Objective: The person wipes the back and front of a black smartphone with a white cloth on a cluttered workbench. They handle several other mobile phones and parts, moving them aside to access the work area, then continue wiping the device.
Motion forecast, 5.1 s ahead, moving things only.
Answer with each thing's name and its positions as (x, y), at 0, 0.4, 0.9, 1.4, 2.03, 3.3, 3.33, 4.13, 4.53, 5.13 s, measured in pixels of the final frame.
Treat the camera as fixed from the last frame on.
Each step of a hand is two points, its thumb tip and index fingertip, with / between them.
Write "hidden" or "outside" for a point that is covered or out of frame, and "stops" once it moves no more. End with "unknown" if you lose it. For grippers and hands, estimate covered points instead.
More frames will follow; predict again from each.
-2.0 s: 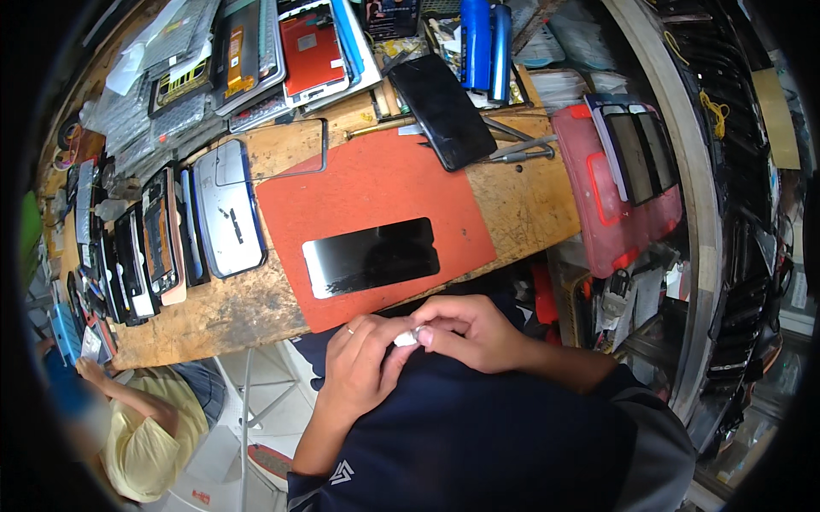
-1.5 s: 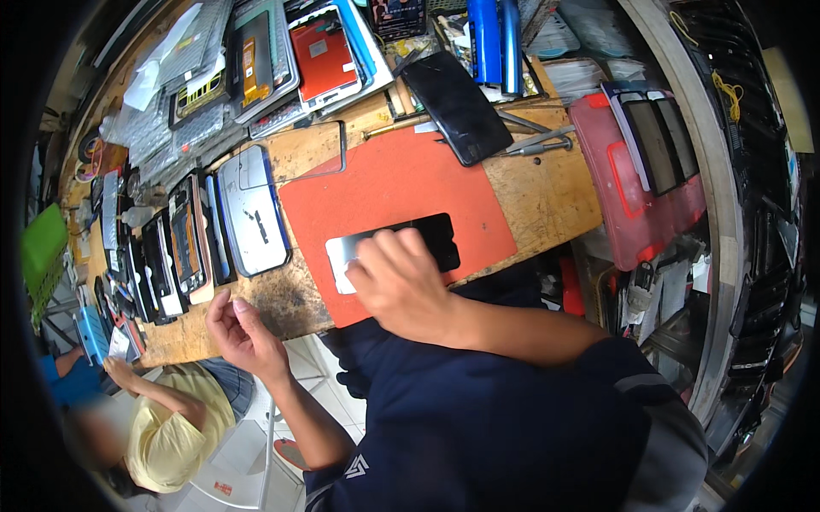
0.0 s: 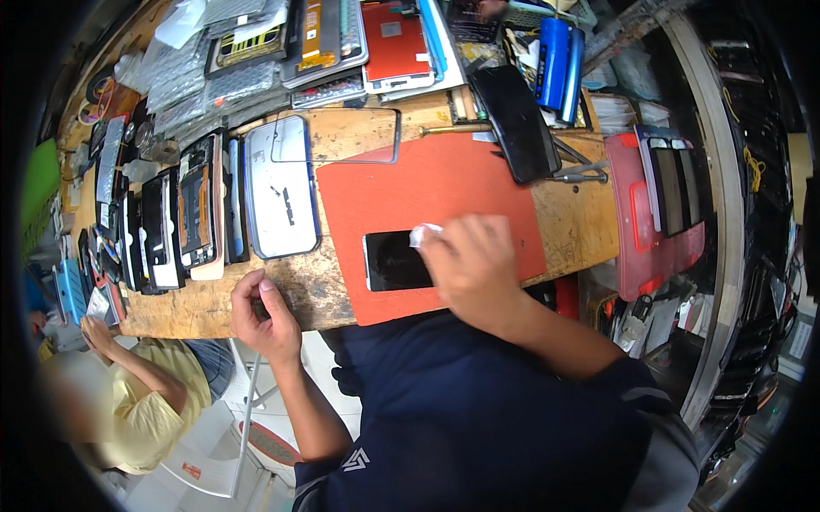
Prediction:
small crumpled white cloth: (423, 236) (374, 244) (484, 232) (373, 238) (442, 235) hidden hidden (491, 243) (425, 234) (375, 278)
left hand: (261, 280)/(259, 271) (264, 278)/(262, 270) (263, 280)/(261, 271) (260, 279)/(258, 270) (262, 279)/(260, 270) (402, 342)/(400, 328) (402, 342)/(401, 329) (389, 333)/(381, 327) (363, 321)/(362, 308) (367, 318)/(364, 304)
right hand: (426, 255)/(427, 243) (388, 265)/(386, 248) (490, 249)/(486, 237) (395, 265)/(389, 243) (455, 254)/(453, 239) (486, 285)/(489, 282) (490, 306)/(494, 303) (492, 261)/(495, 253) (430, 239)/(431, 232) (381, 281)/(383, 280)

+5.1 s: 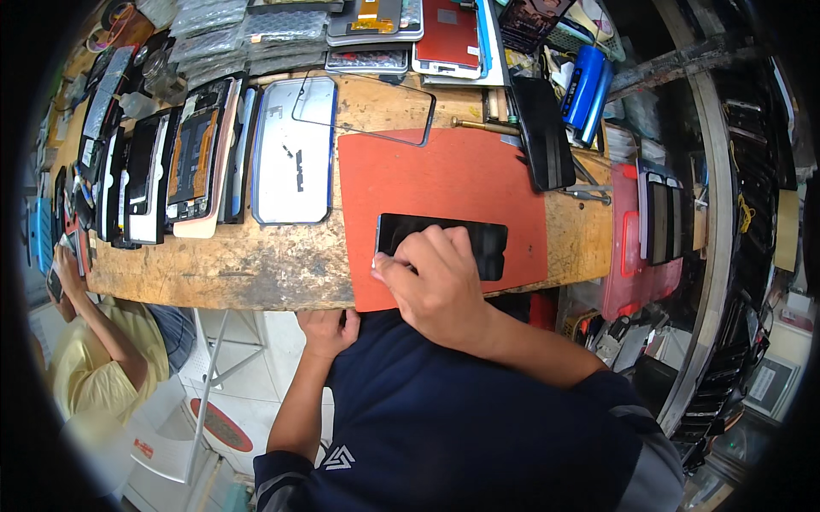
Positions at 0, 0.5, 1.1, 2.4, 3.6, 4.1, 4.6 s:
small crumpled white cloth: (378, 262) (535, 265) (535, 276) (376, 221) (626, 245) (466, 339) (490, 233)
left hand: (349, 305)/(347, 291) (348, 308)/(349, 290) (352, 304)/(353, 285) (339, 299)/(329, 281) (320, 281)/(312, 274) (456, 334)/(452, 330) (459, 355)/(463, 344)
right hand: (383, 267)/(387, 265) (525, 271)/(530, 268) (523, 281)/(526, 280) (397, 262)/(408, 258) (632, 254)/(634, 242) (472, 331)/(462, 327) (502, 242)/(499, 237)

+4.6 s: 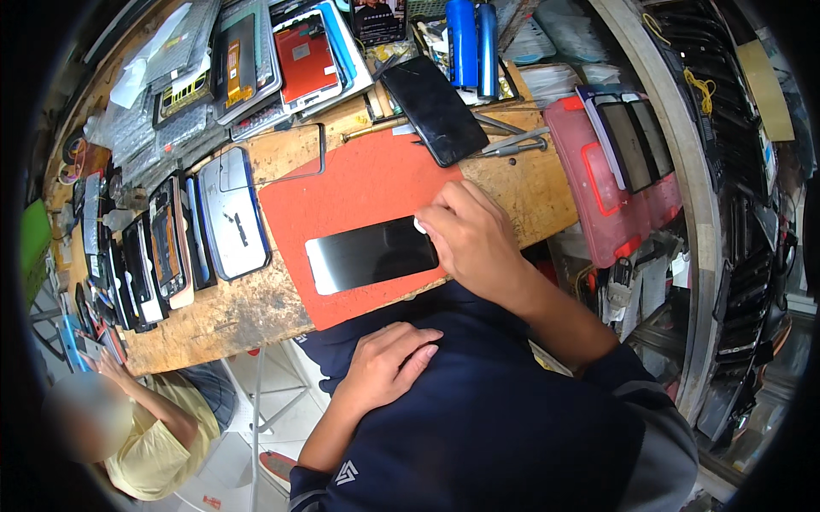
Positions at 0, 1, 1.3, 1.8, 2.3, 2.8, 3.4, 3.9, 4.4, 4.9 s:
small crumpled white cloth: (420, 224) (509, 60) hidden hidden hidden hidden hidden hidden hidden hidden
white wiping cloth: (128, 84) (128, 84) (128, 84) (128, 84) (128, 84) (111, 108) (367, 178) (400, 184) (391, 165) (397, 175)
left hand: (435, 349)/(437, 337) (426, 351)/(411, 352) (328, 329)/(291, 315) (259, 350)/(264, 352) (117, 217)/(115, 211) (100, 100)/(91, 116) (321, 161)/(312, 154) (379, 190)/(380, 160) (368, 156)/(363, 153) (374, 172)/(367, 174)
right hand: (437, 228)/(430, 225) (470, 62)/(450, 13) (473, 22)/(475, 18) (296, 158)/(306, 144) (288, 178)/(285, 171) (555, 156)/(554, 137) (348, 186)/(334, 114) (426, 175)/(397, 168) (398, 168)/(393, 154) (431, 155)/(439, 111)

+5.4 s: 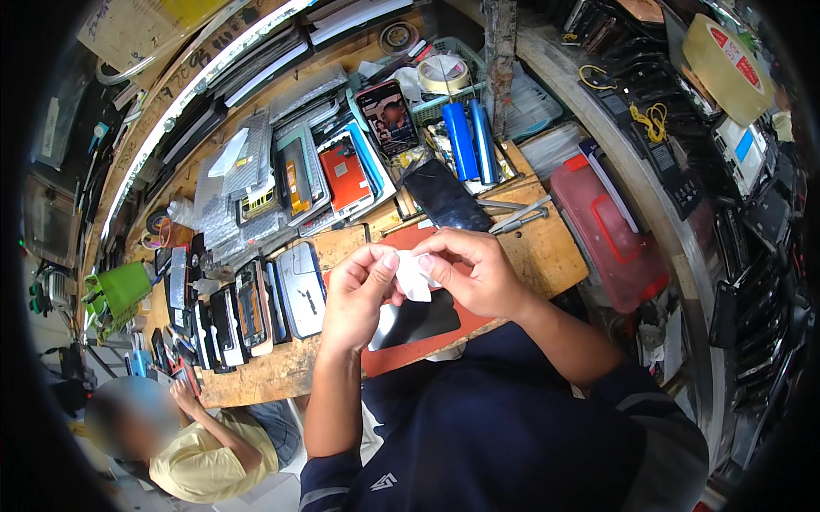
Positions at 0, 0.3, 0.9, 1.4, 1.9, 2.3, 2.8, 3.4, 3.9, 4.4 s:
black smartphone screen: (414, 320) (414, 320) (414, 320) (414, 320) (414, 320) (397, 322) (418, 312) (269, 364) (258, 403) (261, 406)
white wiping cloth: (411, 274) (410, 260) (417, 256) (416, 282) (480, 243) (477, 247) (507, 240) (399, 284) (226, 276) hidden
left hand: (391, 255)/(402, 261) (384, 251)/(392, 248) (413, 271)/(408, 256) (420, 291)/(414, 273) (372, 346)/(358, 294) (369, 358)/(346, 292) (438, 339)/(400, 258) (249, 376)/(252, 339) (250, 419)/(247, 383) (254, 421)/(247, 389)
right hand: (424, 263)/(417, 253) (422, 258)/(414, 251) (421, 250)/(422, 251) (421, 285)/(420, 288) (478, 242)/(478, 240) (480, 246)/(477, 243) (507, 239)/(505, 234) (401, 284)/(398, 282) (233, 271)/(231, 265) (218, 241)/(211, 244)

